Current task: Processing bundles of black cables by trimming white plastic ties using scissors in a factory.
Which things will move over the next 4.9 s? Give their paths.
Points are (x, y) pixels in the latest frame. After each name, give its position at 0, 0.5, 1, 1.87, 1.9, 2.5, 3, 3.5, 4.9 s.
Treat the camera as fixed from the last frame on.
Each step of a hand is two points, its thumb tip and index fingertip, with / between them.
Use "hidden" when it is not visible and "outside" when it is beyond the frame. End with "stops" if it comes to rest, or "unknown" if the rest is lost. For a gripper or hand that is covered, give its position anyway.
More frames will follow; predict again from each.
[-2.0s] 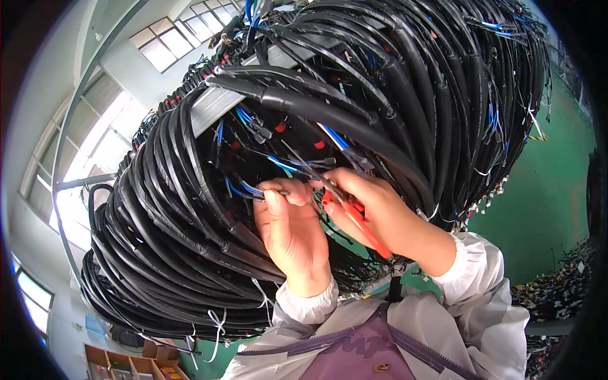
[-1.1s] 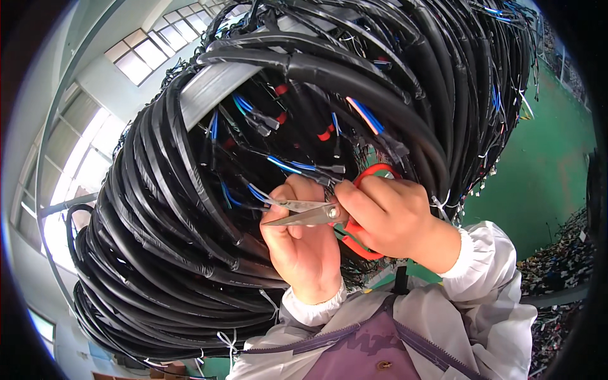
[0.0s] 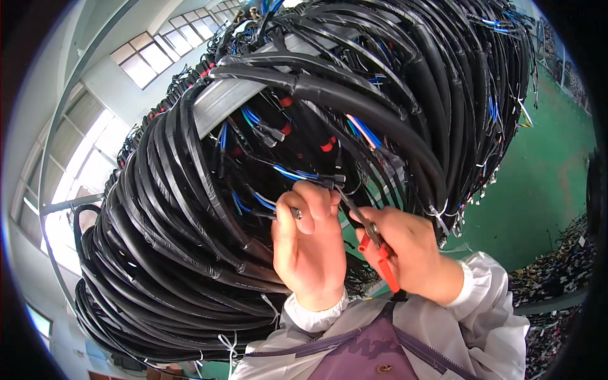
red-handled scissors: (371, 236) (370, 241) (373, 245) (365, 171) (367, 170) (372, 174) (375, 160) (379, 161) (383, 164)
black cable branch with blue and white wires: (280, 210) (278, 209) (274, 201) (268, 201) (267, 202) (276, 207) (265, 209) (268, 203) hidden
black cable branch with blue wires and two terminals: (222, 149) (222, 149) (222, 149) (222, 149) (222, 149) (222, 149) (222, 149) (222, 149) (248, 142)
left hand: (272, 208)/(301, 231) (272, 212)/(305, 217) (283, 202)/(289, 189) (287, 175)/(254, 123) (287, 175)/(254, 122) (303, 200)/(257, 171) (244, 256)/(242, 207) (206, 201)/(211, 168) (255, 145)/(245, 129)
right hand: (364, 246)/(358, 212) (367, 250)/(362, 222) (369, 253)/(365, 227) (358, 185)/(346, 155) (357, 184)/(345, 154) (359, 186)/(349, 155) (366, 176)/(353, 151) (372, 166)/(355, 152) (372, 175)/(357, 153)

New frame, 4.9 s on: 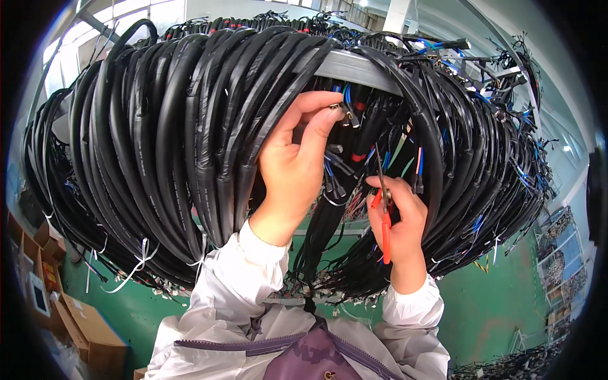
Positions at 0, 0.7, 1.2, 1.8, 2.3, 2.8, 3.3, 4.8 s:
red-handled scissors: (385, 199) (371, 244) (374, 215) (369, 195) (345, 140) (360, 151) (359, 155) (365, 154)
black cable branch with blue wires and two terminals: (336, 106) (355, 121) (345, 118) (349, 98) hidden hidden hidden hidden
left hand: (335, 113)/(337, 97) (351, 125)/(360, 112) (346, 116)/(354, 110) (336, 97)/(338, 89) (334, 123)/(341, 118) (337, 128)/(344, 124) (334, 124)/(336, 127) (332, 119)/(345, 119)
right hand: (369, 202)/(375, 179) (350, 237)/(348, 210) (356, 209)/(359, 182) (352, 197)/(368, 167) (343, 157)/(360, 118) (371, 155)/(372, 116) (370, 155)/(372, 118) (381, 156)/(381, 126)

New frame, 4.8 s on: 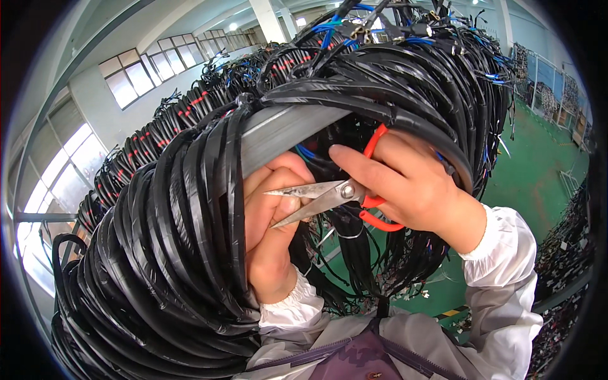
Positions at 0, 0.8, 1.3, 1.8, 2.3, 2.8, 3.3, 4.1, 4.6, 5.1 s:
red-handled scissors: (349, 192) (356, 191) (356, 197) (355, 198) (356, 199) (354, 199) (376, 223) (330, 293) (326, 270) (387, 283)
black cable branch with blue wires and two terminals: hidden (298, 198) (296, 205) (293, 171) (290, 170) (288, 171) (310, 203) (272, 202) stops
black cable branch with blue and green wires: hidden hidden hidden hidden hidden hidden hidden (267, 292) (257, 272) (306, 287)
left hand: (297, 198)/(306, 178) (314, 217)/(269, 191) (310, 208)/(278, 175) (297, 202)/(291, 184) (293, 197)/(291, 182) (296, 198)/(290, 185) (305, 199)/(302, 179) (306, 319)/(259, 309) (255, 274)/(229, 261) (285, 243)/(300, 258)
right hand: (364, 179)/(344, 155) (366, 187)/(343, 157) (366, 191)/(345, 163) (371, 194)/(358, 168) (373, 198)/(360, 170) (371, 196)/(360, 171) (362, 233)/(356, 205) (305, 300)/(312, 286) (311, 279)/(286, 245) (366, 295)/(348, 281)

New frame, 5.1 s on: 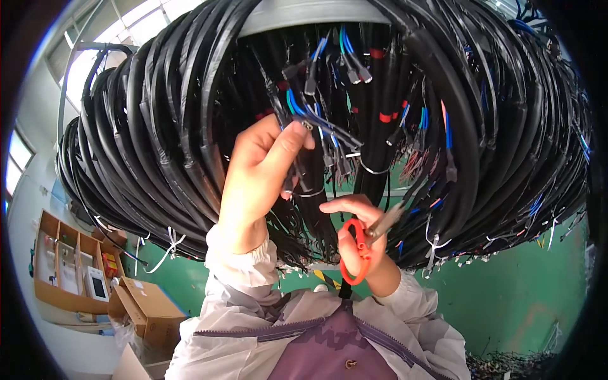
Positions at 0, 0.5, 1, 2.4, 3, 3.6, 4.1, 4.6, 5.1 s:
red-handled scissors: (368, 237) (366, 254) (361, 265) (367, 239) (375, 269) (329, 228) (340, 270) (353, 259) (357, 261)
black cable branch with blue and green wires: (293, 176) (297, 175) (288, 171) (252, 180) (261, 156) (223, 161) stops
thin black cable with blue wire end: hidden hidden hidden hidden hidden (359, 244) (318, 293) (328, 276) (378, 252)
left hand: (301, 123)/(307, 147) (300, 125)/(324, 109) (296, 130)/(325, 102) (288, 132)/(313, 100) (279, 156)/(293, 135) (277, 173)/(275, 166) (289, 195)/(300, 220) (291, 196)/(301, 220) (314, 229)/(309, 211)
right hand: (343, 233)/(337, 204) (330, 249)/(333, 204) (324, 251)/(321, 206) (324, 208)/(334, 169) (368, 260)/(365, 253) (331, 224)/(324, 214) (323, 279)/(312, 264) (339, 262)/(330, 241) (342, 257)/(350, 252)

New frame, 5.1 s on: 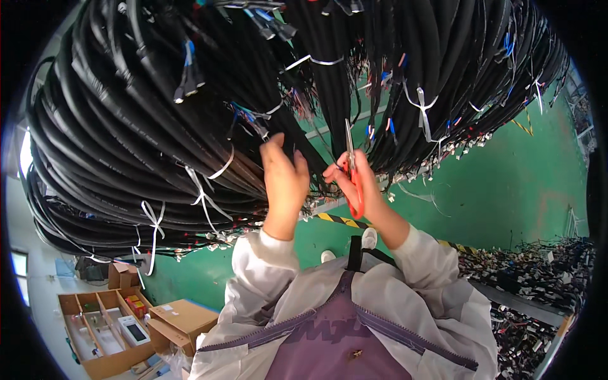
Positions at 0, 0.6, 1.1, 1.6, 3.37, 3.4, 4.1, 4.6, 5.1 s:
red-handled scissors: (352, 169) (309, 137) (334, 164) (344, 172) (418, 144) (418, 142) (428, 134) (385, 181) (353, 268)
black cable branch with pink and blue wires and several terminals: hidden hidden hidden hidden hidden hidden (314, 180) (310, 253) (296, 254)
tied black cable bundle: (273, 108) (273, 108) (280, 123) (287, 125) (333, 126) (331, 127) (280, 114) stops
left hand: (295, 154)/(282, 137) (293, 163)/(282, 152) (302, 174)/(302, 169) (307, 197)/(309, 217) (309, 141)/(267, 130) (308, 137)/(267, 126) (323, 174)/(333, 179) (280, 178)/(285, 201) (268, 171)/(265, 190)
right hand: (335, 171)/(340, 162) (295, 134)/(298, 124) (318, 163)/(316, 157) (329, 177)/(326, 188) (410, 155)/(406, 158) (412, 153)/(408, 157) (424, 146)/(420, 149) (371, 181)/(369, 172) (326, 277)/(308, 249)

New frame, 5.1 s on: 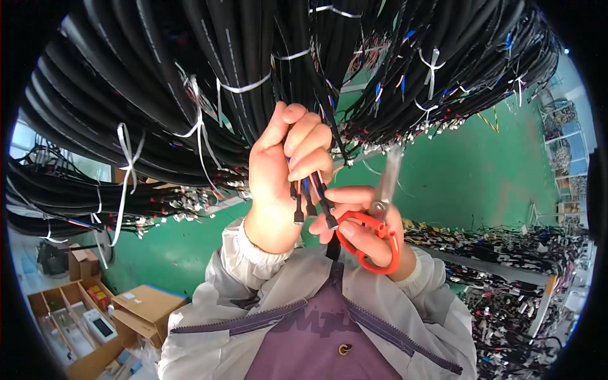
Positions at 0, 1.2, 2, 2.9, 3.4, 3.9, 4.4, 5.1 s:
red-handled scissors: (378, 214) (398, 200) (433, 183) (417, 184) (418, 195) (420, 198) (411, 170) (390, 175)
black cable branch with pink and blue wires and several terminals: (311, 201) (328, 169) (380, 157) (325, 135) (334, 145) (343, 170) (345, 181) (332, 183)
left hand: (280, 104)/(283, 120) (297, 80)/(298, 92) (358, 132)/(363, 128) (273, 106)/(310, 123) (273, 107)/(321, 115) (304, 126)/(329, 141) (322, 143)/(325, 154) (317, 152)/(322, 136)
right hand: (344, 229)/(327, 193) (353, 228)/(347, 156) (394, 211)/(381, 139) (367, 237)/(362, 119) (371, 237)/(368, 135) (386, 220)/(372, 172) (365, 186)/(365, 157) (343, 173)/(341, 146)

